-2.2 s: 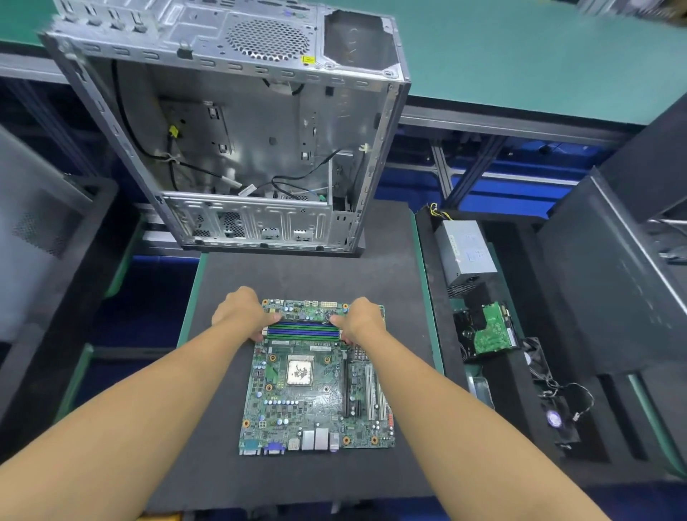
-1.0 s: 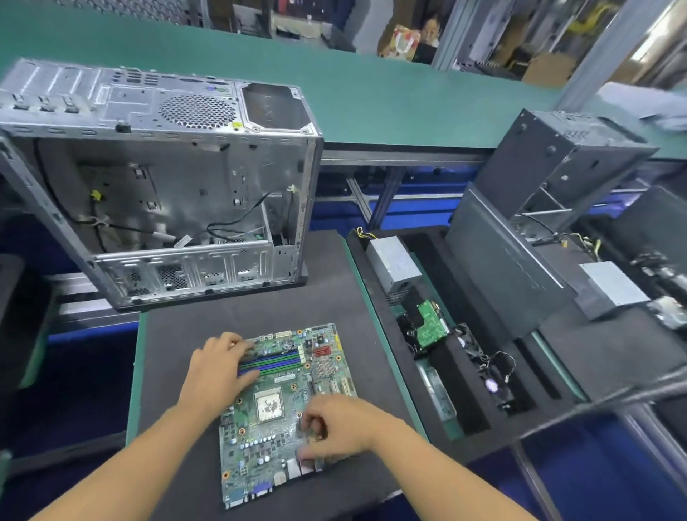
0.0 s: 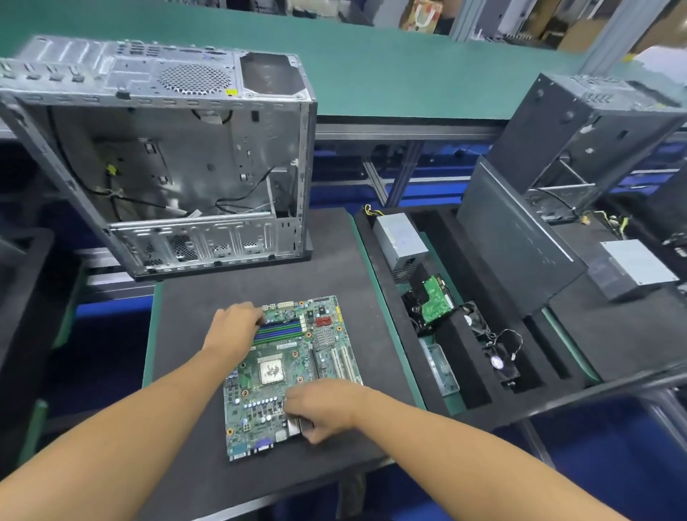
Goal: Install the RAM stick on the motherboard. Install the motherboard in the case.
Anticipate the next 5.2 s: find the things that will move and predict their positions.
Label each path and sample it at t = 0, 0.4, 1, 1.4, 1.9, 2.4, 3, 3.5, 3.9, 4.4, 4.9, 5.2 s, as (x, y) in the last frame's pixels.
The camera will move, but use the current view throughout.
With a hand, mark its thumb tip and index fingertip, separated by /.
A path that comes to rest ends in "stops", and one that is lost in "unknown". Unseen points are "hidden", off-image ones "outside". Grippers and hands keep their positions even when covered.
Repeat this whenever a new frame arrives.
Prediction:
green motherboard: (290, 376) (340, 346) (492, 352) (547, 382) (552, 374) (556, 368) (418, 313) stops
open metal computer case: (177, 167) (177, 167) (177, 167) (177, 167) (177, 167) (177, 167) (177, 167) (177, 167) (198, 169) (235, 204) (259, 267) (270, 275)
left hand: (252, 321)/(261, 321) (301, 287)/(308, 287) (429, 303)/(428, 310) (467, 334)/(468, 343) (464, 335)/(467, 340) (478, 338)/(472, 332) (362, 276)/(358, 291) (119, 233)/(94, 230) (97, 208)/(90, 207) (108, 192)/(97, 198) (152, 238)/(141, 241) (182, 231)/(162, 249)
right hand: (310, 424)/(303, 411) (358, 395)/(341, 376) (521, 399)/(497, 385) (579, 433)/(549, 420) (565, 419)/(537, 407) (552, 433)/(534, 415) (411, 299)/(407, 297) (295, 205)/(311, 197) (298, 182)/(297, 171) (332, 174)/(338, 173) (349, 218)/(354, 220) (351, 228)/(360, 231)

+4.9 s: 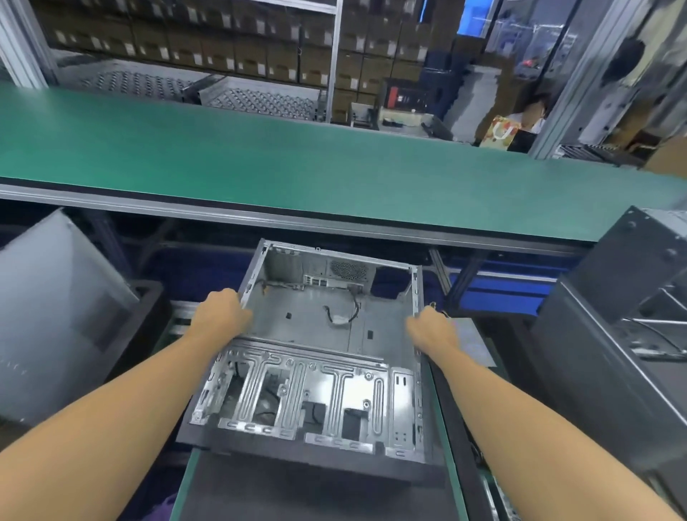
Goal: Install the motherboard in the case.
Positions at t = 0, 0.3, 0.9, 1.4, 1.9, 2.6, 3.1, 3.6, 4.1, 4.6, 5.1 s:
open metal computer case: (322, 354) (329, 363) (330, 367) (352, 365) (336, 362) (332, 362) (292, 385) (294, 387) (322, 388) (321, 387) (328, 387)
left hand: (240, 314)/(231, 315) (264, 309)/(244, 323) (205, 435)/(228, 401) (236, 355)/(212, 329) (277, 335)/(222, 326) (268, 323)/(240, 297) (283, 387)/(245, 339) (238, 363)/(214, 343) (299, 336)/(272, 294) (307, 330)/(298, 299) (265, 333)/(268, 301)
right hand: (416, 322)/(421, 323) (416, 331)/(424, 334) (410, 320)/(416, 289) (451, 359)/(461, 327) (401, 383)/(411, 398) (313, 455)/(354, 448) (212, 435)/(240, 439) (384, 318)/(381, 309) (436, 375)/(435, 371) (436, 415)/(438, 408) (430, 400)/(431, 396)

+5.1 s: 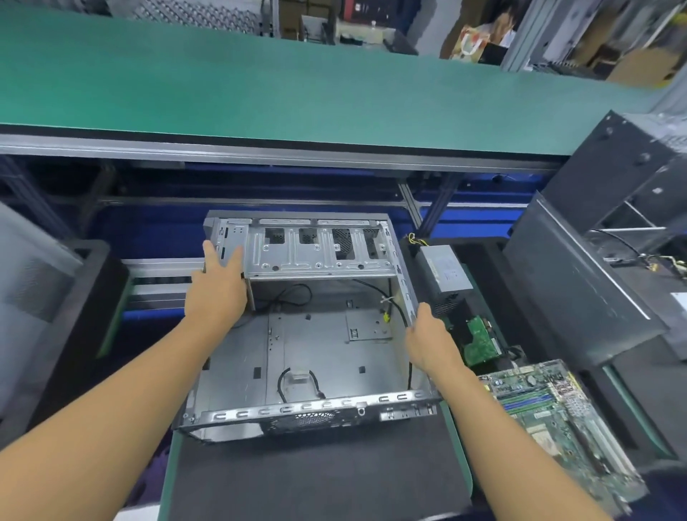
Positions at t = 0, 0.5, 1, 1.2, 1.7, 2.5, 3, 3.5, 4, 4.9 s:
green motherboard: (560, 432) (560, 432) (560, 432) (560, 432) (571, 451) (592, 425) (482, 340) (316, 345) (316, 347) (327, 328)
left hand: (236, 280)/(234, 245) (345, 306)/(362, 293) (548, 393)/(553, 393) (568, 449)/(568, 449) (539, 434)/(541, 438) (536, 402)/(547, 408) (375, 294)/(390, 301) (210, 297)/(222, 293) (225, 307)/(244, 303) (267, 310)/(268, 326)
right hand: (415, 326)/(416, 322) (407, 312)/(424, 292) (593, 411)/(563, 398) (639, 478)/(600, 466) (609, 518)/(593, 494) (611, 490)/(610, 469) (526, 411)/(519, 381) (365, 379)/(353, 347) (344, 369)/(339, 349) (344, 360)/(341, 343)

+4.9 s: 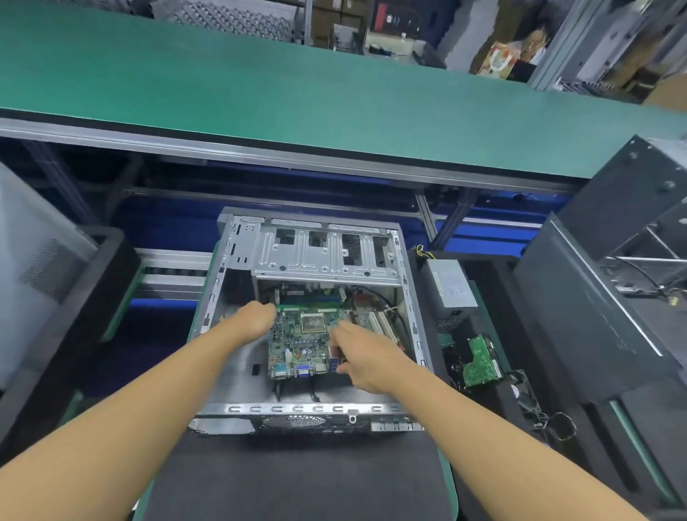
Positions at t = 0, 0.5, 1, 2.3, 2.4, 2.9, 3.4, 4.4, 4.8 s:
green motherboard: (322, 333) (326, 326) (325, 328) (326, 357) (325, 356) (326, 357) (329, 361) stops
black cable with white label: (295, 385) (295, 385) (291, 396) (286, 363) (288, 363) (292, 366) stops
left hand: (265, 310)/(265, 326) (266, 378)/(268, 382) (261, 396)/(275, 402) (302, 344)/(271, 361) (294, 339)/(270, 353) (267, 334)/(263, 339) (274, 336)/(269, 338) (273, 339)/(269, 346) (274, 338)/(270, 345)
right hand: (336, 367)/(334, 350) (333, 358)/(334, 346) (330, 363)/(328, 352) (321, 414)/(316, 385) (319, 413)/(319, 387) (321, 406)/(316, 383) (325, 392)/(319, 388) (336, 405)/(332, 403) (338, 405)/(332, 404)

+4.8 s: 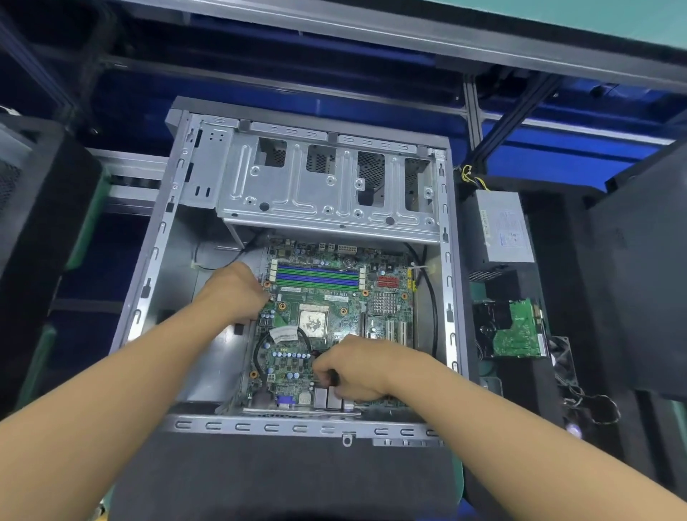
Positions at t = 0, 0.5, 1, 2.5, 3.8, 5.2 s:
right hand: (337, 386)/(329, 383) (310, 388)/(316, 376) (305, 389)/(323, 381) (301, 388)/(355, 380) (296, 396)/(357, 401) (290, 399)/(350, 401)

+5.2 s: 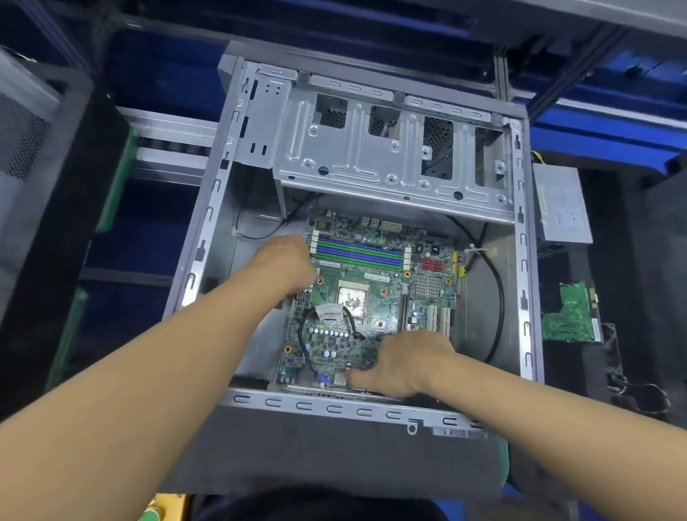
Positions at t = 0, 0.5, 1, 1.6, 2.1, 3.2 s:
black cable with yellow connector: (463, 267) (463, 267) (463, 267) (463, 267) (463, 267) (474, 259)
left hand: (302, 268)/(296, 271) (290, 275)/(295, 274) (298, 268)/(297, 274) (297, 271)/(297, 276) (298, 266)/(296, 279) (473, 270)/(458, 265)
right hand: (339, 374)/(400, 379) (349, 358)/(398, 392) (371, 377)/(364, 363) (374, 358)/(350, 374) (356, 375)/(349, 376) (429, 349)/(420, 342)

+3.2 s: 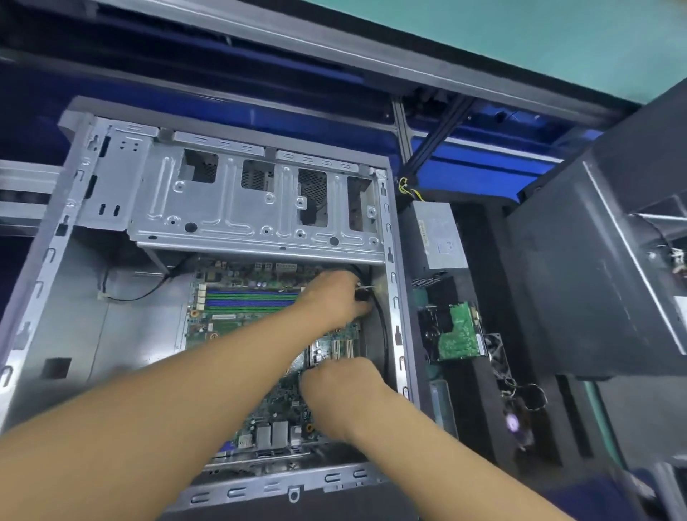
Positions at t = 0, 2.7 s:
black cable with yellow connector: (367, 294) (337, 305)

